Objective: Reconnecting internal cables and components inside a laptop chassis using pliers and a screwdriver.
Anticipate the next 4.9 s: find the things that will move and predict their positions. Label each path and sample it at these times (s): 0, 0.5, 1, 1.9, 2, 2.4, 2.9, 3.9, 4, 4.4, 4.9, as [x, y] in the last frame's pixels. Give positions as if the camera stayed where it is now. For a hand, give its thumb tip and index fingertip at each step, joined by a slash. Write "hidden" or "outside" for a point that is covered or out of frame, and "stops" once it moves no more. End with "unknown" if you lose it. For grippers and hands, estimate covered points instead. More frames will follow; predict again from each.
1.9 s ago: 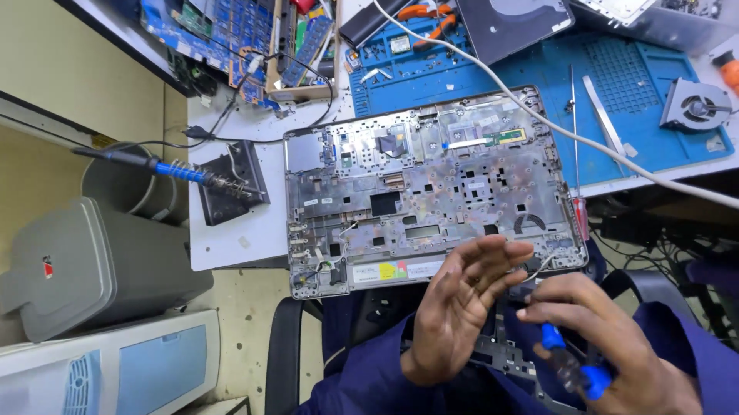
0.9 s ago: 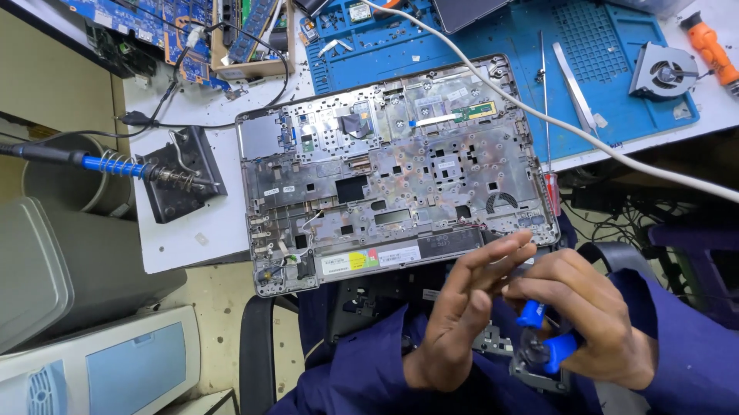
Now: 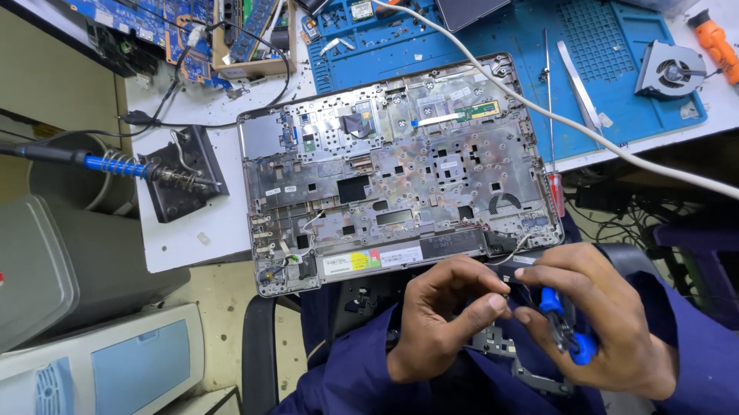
blue-handled cutting pliers: [565, 329] [521, 325] [510, 326] [515, 327] [516, 327] [515, 326] stops
tiny brass threaded insert: [506, 299] [483, 294] [473, 301] stops
left hand: [503, 299]/[503, 290] [476, 293]/[470, 286] [473, 309]/[458, 291] [476, 307]/[466, 296] [476, 308]/[466, 295] [477, 310]/[465, 297] [475, 311]/[467, 298] [475, 307]/[464, 295] [475, 308]/[464, 295] [474, 306]/[464, 296] [472, 302]/[466, 294]
right hand: [524, 316]/[522, 280] [523, 343]/[477, 307] [509, 346]/[469, 302] [514, 344]/[488, 318] [516, 345]/[488, 318] [510, 345]/[484, 317] [510, 343]/[480, 309] [510, 341]/[481, 312] [509, 341]/[480, 312] [511, 338]/[483, 315] [508, 340]/[480, 310]

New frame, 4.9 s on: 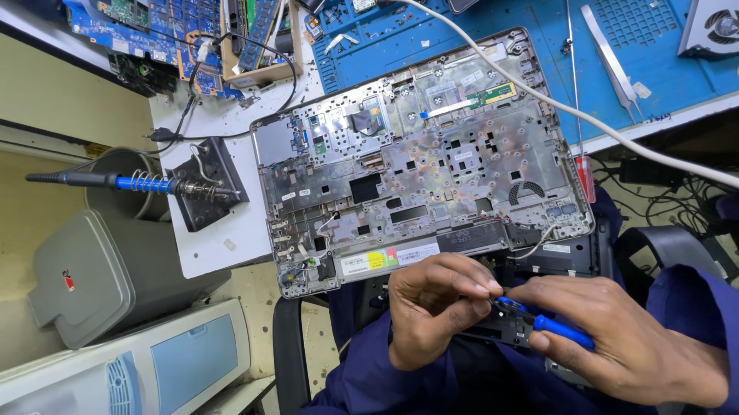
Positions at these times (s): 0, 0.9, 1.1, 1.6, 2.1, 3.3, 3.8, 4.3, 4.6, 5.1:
blue-handled cutting pliers: [538, 318] [538, 319] [538, 319] [539, 318] [540, 318] [562, 315] [570, 305] [570, 306] [572, 318] [555, 333]
tiny brass threaded insert: [493, 299] [494, 300] [494, 300] [494, 301] [496, 299] hidden hidden hidden [509, 345] [505, 324]
left hand: [488, 303]/[481, 294] [490, 304]/[479, 297] [489, 305]/[478, 298] [489, 306]/[481, 300] [490, 303]/[480, 295] [501, 352]/[493, 338] unknown
right hand: [532, 340]/[503, 306] [531, 339]/[503, 310] [532, 339]/[504, 310] [532, 336]/[507, 318] [536, 333]/[522, 328] [550, 340]/[528, 275] [556, 321]/[527, 258] [554, 326]/[524, 263] [561, 338]/[526, 276] [552, 358]/[532, 291]

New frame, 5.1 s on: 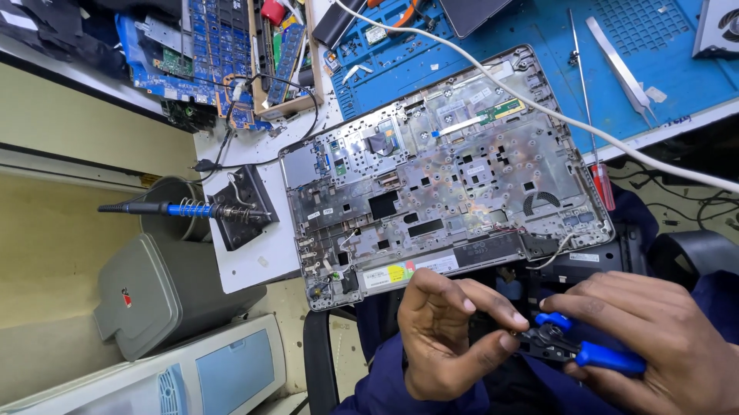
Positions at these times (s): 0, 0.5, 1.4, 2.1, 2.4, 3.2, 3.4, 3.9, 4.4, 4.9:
blue-handled cutting pliers: [573, 344] [567, 339] [567, 336] [562, 327] [565, 326] [563, 324] stops
tiny brass threaded insert: [514, 333] [507, 323] [508, 333] [504, 323] [505, 326] [506, 323] [506, 322] [505, 315] stops
left hand: [513, 336]/[466, 305] [506, 323]/[486, 307] [510, 330]/[493, 324] [506, 325]/[489, 321] [504, 327]/[463, 306] [506, 324]/[447, 302] [504, 324]/[448, 304] [502, 320]/[449, 304] [509, 312]/[498, 299] [510, 311]/[505, 310]
right hand: [570, 369]/[548, 301] [565, 362]/[542, 297] [563, 368]/[535, 287] [555, 362]/[547, 268] [553, 362]/[556, 264] [552, 362]/[558, 261] [552, 361]/[559, 264] [556, 358]/[551, 277] [554, 354]/[549, 272] [552, 354]/[556, 263]

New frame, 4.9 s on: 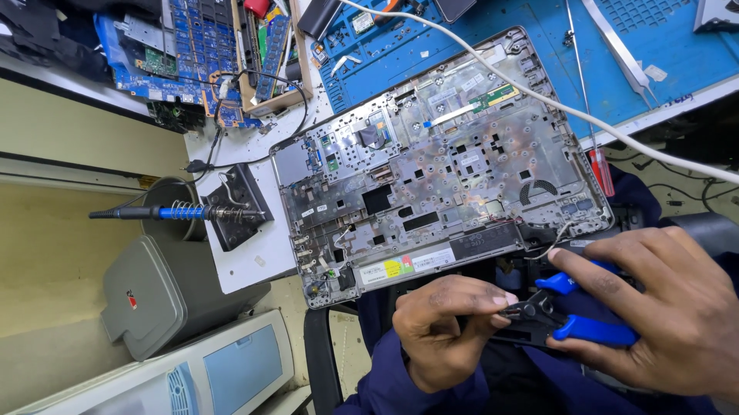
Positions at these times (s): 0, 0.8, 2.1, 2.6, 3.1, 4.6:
left hand: [507, 306]/[501, 305] [505, 314]/[499, 308] [504, 309]/[495, 301] [495, 300]/[492, 299] [496, 298]/[492, 297] [490, 292]/[486, 292]
right hand: [552, 347]/[554, 254] [551, 348]/[560, 253] [550, 341]/[560, 247] [551, 345]/[558, 249] [554, 345]/[557, 253] [569, 351]/[550, 276]

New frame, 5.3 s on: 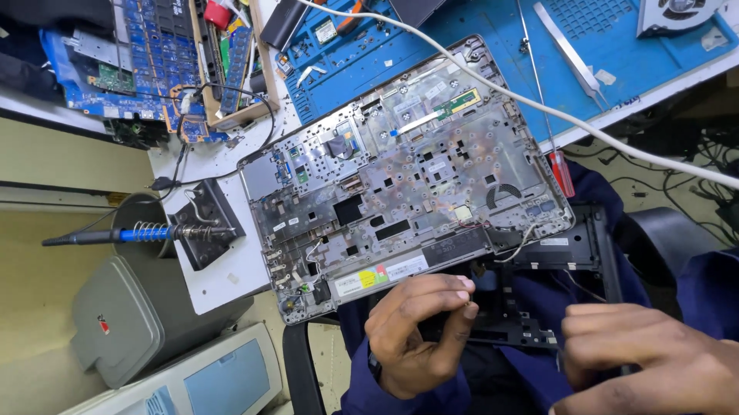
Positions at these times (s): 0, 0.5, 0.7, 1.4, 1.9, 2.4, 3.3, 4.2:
blue-handled cutting pliers: hidden hidden hidden outside [593, 366] [576, 340] [568, 331] [563, 322]
left hand: [472, 296]/[465, 300] [491, 295]/[482, 297] [488, 297]/[479, 298] [491, 310]/[484, 308] [469, 375]/[451, 367] outside [322, 66]/[328, 69] [337, 42]/[347, 50]
right hand: outside [598, 406]/[624, 412] outside outside/[559, 397] [595, 397]/[531, 330] [577, 373]/[526, 304] [563, 355]/[518, 294] [558, 347]/[516, 284]

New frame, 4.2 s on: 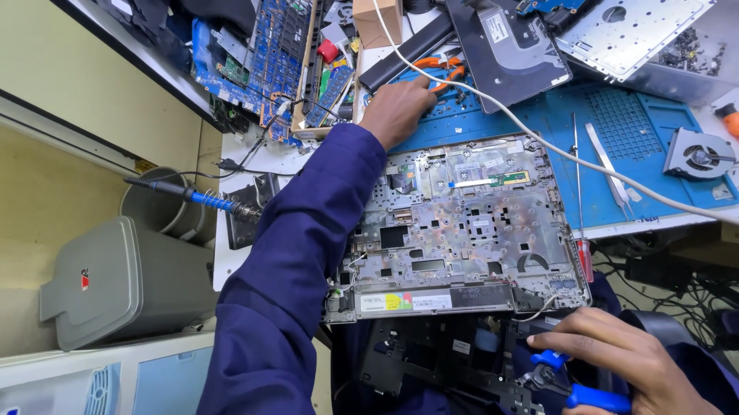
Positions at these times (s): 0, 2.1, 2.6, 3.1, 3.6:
blue-handled cutting pliers: [565, 383] [632, 136] stops
opened laptop chassis: [450, 231] [450, 231] [434, 230] stops
left hand: [415, 102]/[421, 111] [403, 354]/[399, 335] [316, 287]/[287, 251] [317, 281]/[303, 246] [287, 289]/[301, 262]
right hand: [558, 402]/[526, 340] [623, 222]/[636, 193] [566, 249]/[581, 234] [536, 181]/[554, 184] [539, 191]/[545, 174]

